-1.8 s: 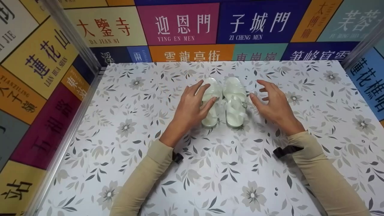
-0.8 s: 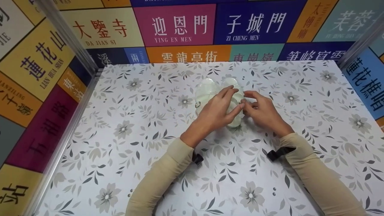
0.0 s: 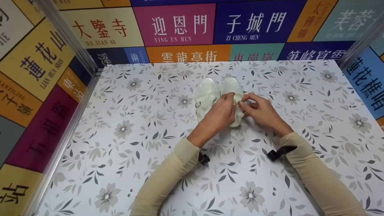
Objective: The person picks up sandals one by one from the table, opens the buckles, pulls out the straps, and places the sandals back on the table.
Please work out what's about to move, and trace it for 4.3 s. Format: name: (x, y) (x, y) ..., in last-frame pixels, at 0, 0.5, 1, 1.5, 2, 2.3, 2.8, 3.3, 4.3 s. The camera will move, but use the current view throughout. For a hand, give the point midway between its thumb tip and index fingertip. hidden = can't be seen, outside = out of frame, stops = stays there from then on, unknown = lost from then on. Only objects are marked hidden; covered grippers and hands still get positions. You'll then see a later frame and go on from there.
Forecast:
pale green sandal with buckle: (235, 101) (235, 103) (235, 112) (233, 124) (231, 128) (231, 129) (233, 128) stops
left hand: (239, 97) (234, 99) (237, 106) (236, 121) (233, 129) (242, 128) (248, 131) stops
right hand: (243, 100) (247, 102) (250, 110) (247, 123) (247, 131) (247, 135) (252, 133) (251, 133) (256, 133)

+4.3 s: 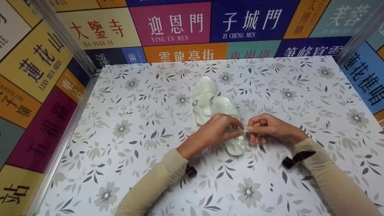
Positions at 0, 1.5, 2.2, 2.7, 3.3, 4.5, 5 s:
right hand: (253, 130) (251, 130) (250, 129) (251, 129) (250, 130) (246, 127) (246, 128)

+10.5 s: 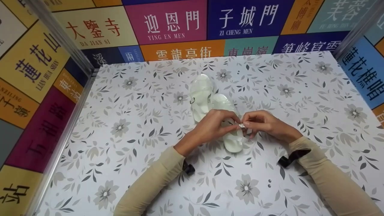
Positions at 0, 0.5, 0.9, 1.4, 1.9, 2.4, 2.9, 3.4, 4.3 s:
left hand: (244, 123) (244, 123) (244, 123) (244, 123) (244, 123) (245, 124) (242, 123) (241, 119) (227, 118)

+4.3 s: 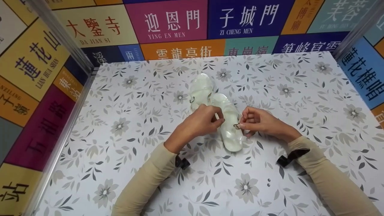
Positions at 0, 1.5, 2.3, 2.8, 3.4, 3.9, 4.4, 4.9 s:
pale green sandal with buckle: (229, 122) (233, 112) (234, 97) stops
left hand: (227, 117) (234, 113) (238, 98) (239, 96) (224, 83) (201, 87) (195, 90) (197, 94)
right hand: (246, 121) (246, 110) (247, 97) (246, 98) (247, 85) (220, 91) (211, 95) (213, 99)

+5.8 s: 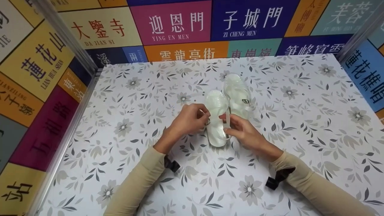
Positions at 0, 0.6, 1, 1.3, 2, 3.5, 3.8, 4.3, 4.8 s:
left hand: (213, 113) (211, 117) (210, 121) (210, 123) (211, 123) stops
right hand: (226, 121) (229, 108) (210, 120) (212, 122) (215, 121) (216, 122) stops

